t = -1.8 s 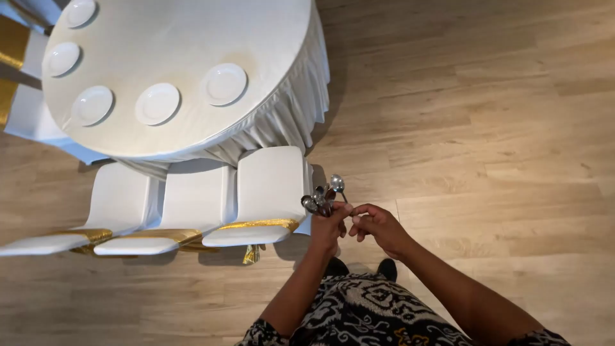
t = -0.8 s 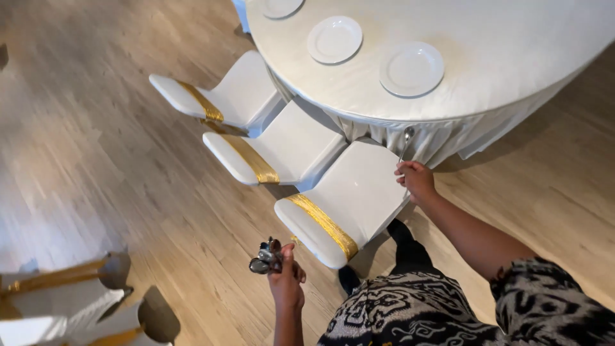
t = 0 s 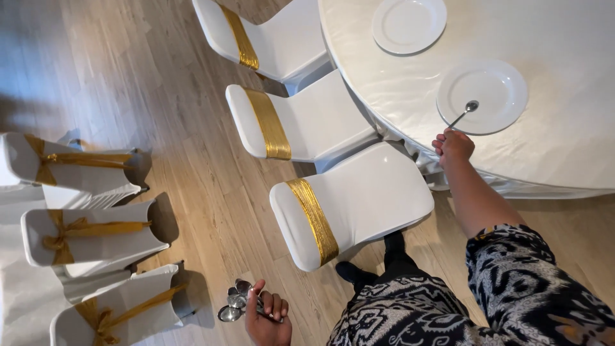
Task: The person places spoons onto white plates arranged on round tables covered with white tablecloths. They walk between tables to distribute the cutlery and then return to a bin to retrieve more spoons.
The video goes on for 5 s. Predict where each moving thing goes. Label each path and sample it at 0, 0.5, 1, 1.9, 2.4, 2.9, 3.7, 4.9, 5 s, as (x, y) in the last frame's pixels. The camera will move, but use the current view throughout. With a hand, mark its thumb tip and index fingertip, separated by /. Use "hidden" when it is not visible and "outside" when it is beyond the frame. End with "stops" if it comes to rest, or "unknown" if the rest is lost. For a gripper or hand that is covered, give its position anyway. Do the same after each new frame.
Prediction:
bunch of metal spoons: (240, 302) (243, 303) (220, 326) outside (65, 245) (19, 138) (43, 1) outside outside
metal spoon: (463, 113) (466, 111) (477, 106) stops
metal spoon: hidden hidden hidden hidden hidden hidden (187, 26) (370, 10) (371, 9)
left hand: (251, 291)/(263, 283) (256, 299)/(261, 287) (233, 318)/(232, 316) outside/(140, 327) (68, 235)/(75, 234) (22, 132)/(30, 137) (54, 4)/(55, 17) outside outside
right hand: (446, 132)/(446, 131) (445, 138)/(440, 143) (254, 313)/(259, 316) outside (86, 234)/(91, 239) (61, 146)/(67, 152) (183, 47)/(184, 45) (349, 33)/(358, 23) (350, 32)/(359, 24)

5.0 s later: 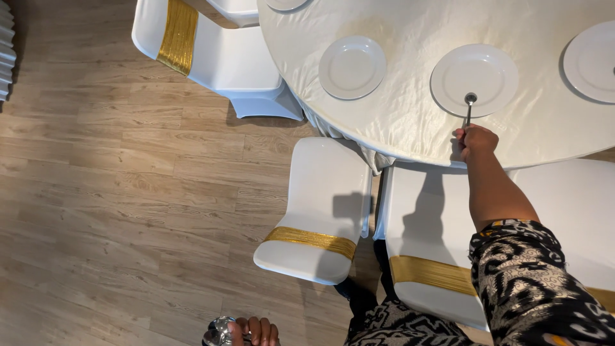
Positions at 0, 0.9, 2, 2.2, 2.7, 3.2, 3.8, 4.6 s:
bunch of metal spoons: (222, 332) (225, 338) outside outside outside (30, 344) (33, 227) (87, 56)
metal spoon: (470, 107) (468, 105) hidden hidden hidden hidden hidden (487, 103)
metal spoon: hidden hidden hidden hidden outside outside outside (195, 69)
left hand: (230, 325)/(246, 331) (227, 334)/(249, 338) outside outside outside (51, 329)/(57, 329) (51, 215)/(54, 217) (99, 62)/(109, 69)
right hand: (470, 139)/(469, 126) (469, 132)/(465, 124) outside outside outside (69, 336)/(67, 343) (72, 226)/(77, 223) (229, 104)/(229, 105)

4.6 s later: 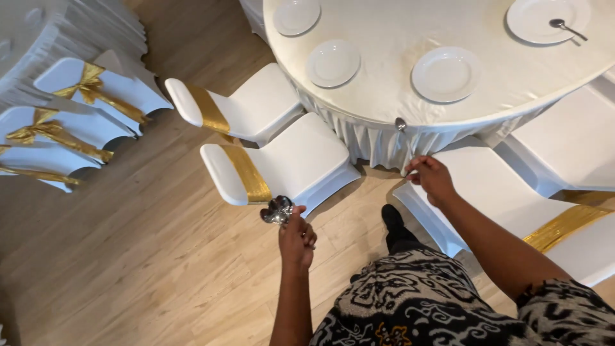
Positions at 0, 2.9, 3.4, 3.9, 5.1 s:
bunch of metal spoons: (279, 212) (291, 106) (290, 103) (278, 94) (243, 119)
metal spoon: (405, 137) (442, 83) stops
left hand: (296, 208)/(304, 209) (305, 110)/(312, 111) (303, 110)/(312, 102) (291, 93)/(300, 80) (258, 123)/(258, 116)

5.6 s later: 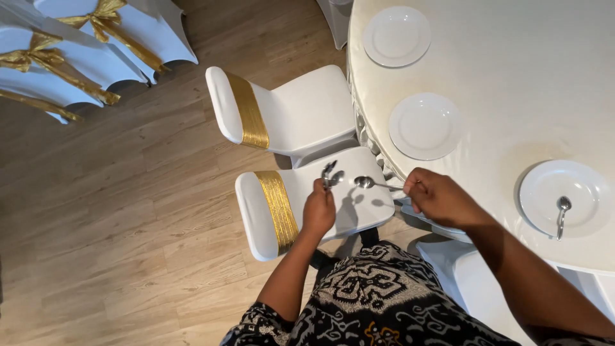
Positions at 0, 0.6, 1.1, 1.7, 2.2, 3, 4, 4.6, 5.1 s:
bunch of metal spoons: (330, 178) (256, 201) (262, 202) (262, 208) (265, 205) (67, 281) (65, 120) (105, 7) outside
metal spoon: (375, 184) (412, 150) (423, 148) (420, 140) (419, 139) hidden hidden hidden (414, 135)
metal spoon: hidden hidden hidden hidden hidden hidden hidden (97, 2) outside
left hand: (329, 194)/(329, 188) (271, 209)/(274, 204) (277, 211)/(278, 207) (277, 217)/(277, 212) (279, 214)/(281, 208) (80, 280)/(90, 271) (75, 122)/(87, 124) (109, 4)/(115, 23) outside
right hand: (413, 191)/(410, 194) (413, 173)/(406, 171) (414, 164)/(412, 161) (410, 154)/(407, 159) (408, 156)/(403, 163) (106, 292)/(108, 288) (76, 128)/(80, 129) (106, 20)/(111, 18) outside

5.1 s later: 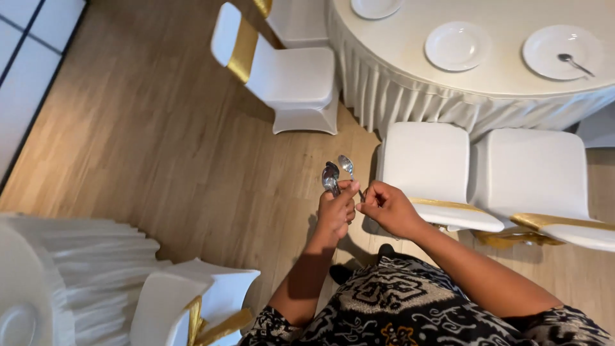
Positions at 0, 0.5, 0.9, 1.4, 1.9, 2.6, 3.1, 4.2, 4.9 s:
bunch of metal spoons: (331, 180) (333, 143) (311, 83) (272, 49) (287, 31) (298, 27) (304, 35) outside outside
metal spoon: (350, 172) (351, 139) (333, 88) (422, 83) (452, 66) (451, 65) (451, 60) (457, 62) (457, 62)
left hand: (356, 180)/(354, 183) (360, 145)/(358, 149) (327, 90)/(327, 93) (282, 53)/(289, 60) (294, 41)/(302, 37) (302, 37)/(311, 31) (308, 43)/(313, 40) (255, 1)/(262, 12) outside
right hand: (359, 205)/(370, 205) (361, 160)/(362, 164) (328, 105)/(328, 102) (410, 94)/(412, 92) (445, 73)/(445, 68) (445, 71)/(445, 69) (448, 63)/(444, 65) (258, 2)/(258, 3) (355, 25)/(357, 24)

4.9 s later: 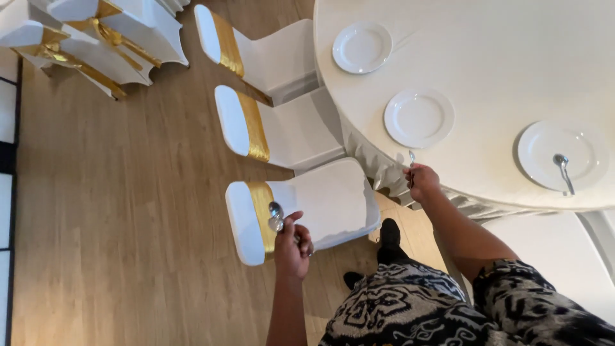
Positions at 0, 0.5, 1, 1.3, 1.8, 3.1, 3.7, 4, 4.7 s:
bunch of metal spoons: (279, 220) (282, 199) (287, 192) (290, 194) (317, 167) (290, 145) (282, 154) (279, 159) (274, 163)
metal spoon: (411, 161) (413, 132) (416, 123) (417, 126) (408, 129) (408, 129) (408, 129) hidden hidden
left hand: (289, 219)/(301, 212) (290, 197)/(301, 192) (297, 191)/(307, 188) (300, 195)/(308, 187) (321, 168)/(340, 166) (298, 145)/(306, 140) (290, 150)/(295, 144) (287, 154)/(292, 148) (282, 158)/(285, 151)
right hand: (413, 167)/(413, 164) (410, 142)/(418, 150) (413, 129)/(416, 141) (416, 126)/(417, 146) (359, 171)/(359, 176) (369, 82)/(368, 83) (375, 78)/(371, 78) (372, 78)/(368, 79) (360, 78)/(358, 76)

